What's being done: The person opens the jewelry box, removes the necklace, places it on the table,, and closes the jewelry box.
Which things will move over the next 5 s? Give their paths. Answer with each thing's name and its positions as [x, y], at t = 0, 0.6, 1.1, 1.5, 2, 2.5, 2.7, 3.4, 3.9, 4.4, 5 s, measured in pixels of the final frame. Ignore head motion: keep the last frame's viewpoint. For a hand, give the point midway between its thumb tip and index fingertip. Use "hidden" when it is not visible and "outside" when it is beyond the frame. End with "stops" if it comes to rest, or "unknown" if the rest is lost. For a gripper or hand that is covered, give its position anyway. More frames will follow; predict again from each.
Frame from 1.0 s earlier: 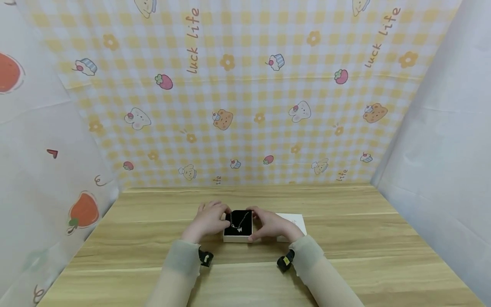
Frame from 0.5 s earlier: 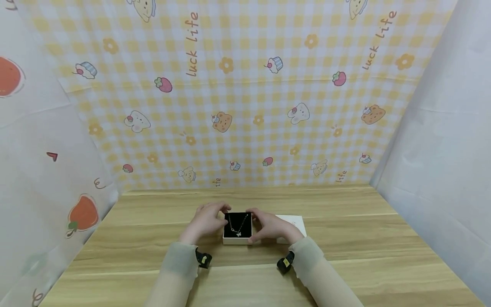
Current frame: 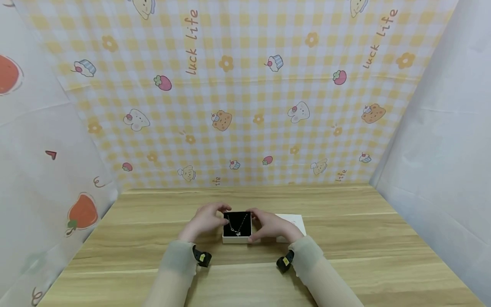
black foam jewelry insert: [237, 223] [238, 225] [237, 226] [238, 226] [237, 224] [237, 220] [238, 217] [236, 207] stops
silver butterfly necklace: [238, 229] [238, 231] [238, 232] [238, 232] [238, 229] [238, 224] [239, 222] [237, 211] stops
left hand: [227, 217] [224, 222] [226, 227] [228, 231] [228, 225] [227, 222] [227, 219] [227, 207] [226, 203] [225, 199] [227, 202]
right hand: [243, 226] [242, 227] [243, 227] [243, 227] [243, 228] [243, 229] [243, 229] [243, 228] [249, 215] [237, 212] [228, 198]

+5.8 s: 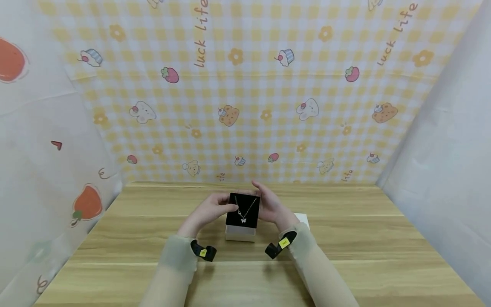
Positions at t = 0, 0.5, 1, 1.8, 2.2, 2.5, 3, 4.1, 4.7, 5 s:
black foam jewelry insert: [243, 211] [243, 218] [245, 222] stops
silver butterfly necklace: [243, 215] [243, 221] [244, 226] stops
left hand: [235, 208] [236, 214] [237, 220] [238, 223] [239, 224] [240, 224] [238, 225] stops
right hand: [242, 187] [239, 192] [238, 196] [240, 197] [242, 196] [243, 195] [244, 194] [250, 188] stops

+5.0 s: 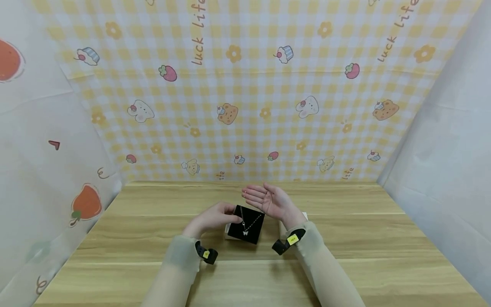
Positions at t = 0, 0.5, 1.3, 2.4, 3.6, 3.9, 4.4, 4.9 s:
silver butterfly necklace: [247, 225] [248, 225] [248, 225] [249, 223] [252, 217] [253, 213] [255, 207] [258, 201]
right hand: [253, 185] [252, 184] [252, 184] [255, 181] [255, 174] unknown

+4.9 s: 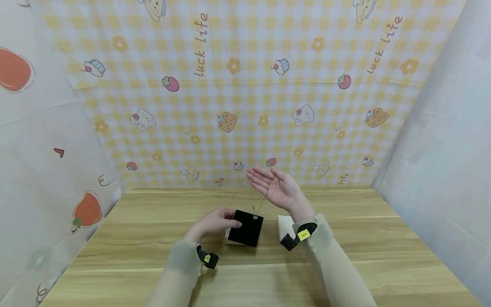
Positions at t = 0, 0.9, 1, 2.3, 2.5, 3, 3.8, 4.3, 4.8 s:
silver butterfly necklace: [258, 206] [270, 206] [270, 208] [265, 219] stops
left hand: [235, 228] [229, 224] stops
right hand: [260, 167] [271, 172] [270, 175] [269, 190] [271, 191] [275, 191] [279, 190] [280, 188] [282, 186]

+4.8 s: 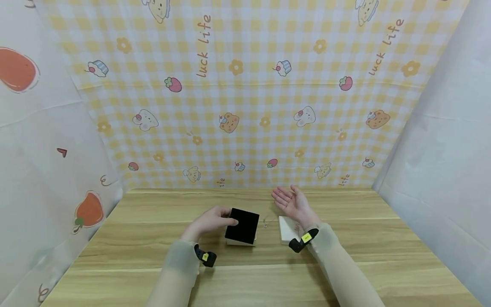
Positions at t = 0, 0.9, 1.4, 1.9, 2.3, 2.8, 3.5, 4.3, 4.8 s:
right hand: [283, 187] [286, 194] [287, 195] [283, 197] [283, 197] [272, 198] [266, 209] [267, 217] [268, 209]

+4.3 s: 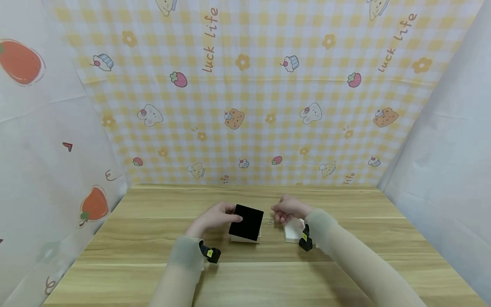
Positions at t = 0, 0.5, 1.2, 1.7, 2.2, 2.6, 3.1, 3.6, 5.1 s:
black foam jewelry insert: [246, 223] [246, 223] [247, 222] [246, 221] [245, 215] stops
silver butterfly necklace: [272, 220] [272, 219] [273, 219] [273, 219] [274, 219] [276, 218] [277, 218] [278, 217] [281, 213]
left hand: [236, 221] [236, 222] [236, 222] [234, 220] [234, 215] stops
right hand: [272, 214] [272, 207] [272, 191] [279, 184] [281, 183] [286, 182] [290, 182] [293, 185] [300, 190]

